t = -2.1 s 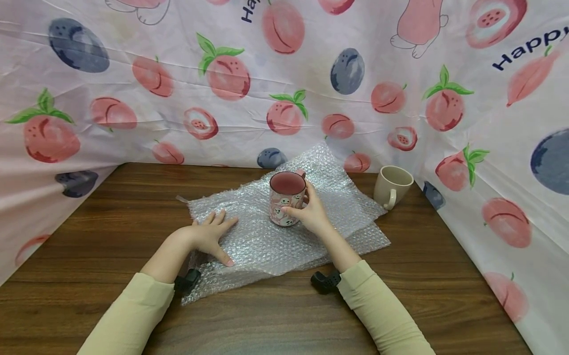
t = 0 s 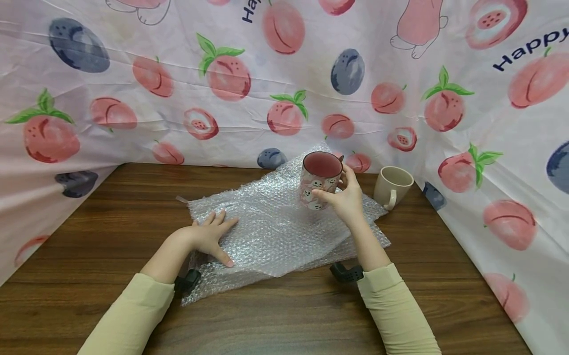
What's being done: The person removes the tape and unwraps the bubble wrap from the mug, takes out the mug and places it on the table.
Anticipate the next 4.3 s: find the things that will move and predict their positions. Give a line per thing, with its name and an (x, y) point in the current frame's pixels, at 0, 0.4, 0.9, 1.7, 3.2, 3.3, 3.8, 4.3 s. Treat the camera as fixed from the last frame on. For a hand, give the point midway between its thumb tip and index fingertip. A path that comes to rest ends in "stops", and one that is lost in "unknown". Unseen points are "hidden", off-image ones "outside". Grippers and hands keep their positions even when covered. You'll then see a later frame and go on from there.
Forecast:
pink patterned mug: (320, 179) (332, 175) (352, 172) (382, 171) (441, 188) (442, 190) (438, 196) (431, 202)
right hand: (314, 176) (326, 170) (347, 167) (375, 166) (435, 182) (436, 184) (433, 192) (426, 196)

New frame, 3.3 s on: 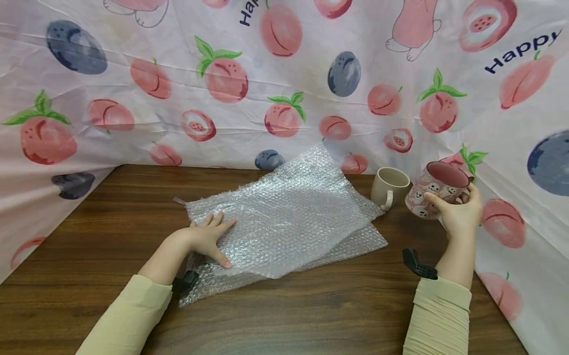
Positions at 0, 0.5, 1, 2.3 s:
pink patterned mug: (437, 189) (434, 196) (427, 202) hidden
right hand: (432, 184) (428, 191) (422, 196) unknown

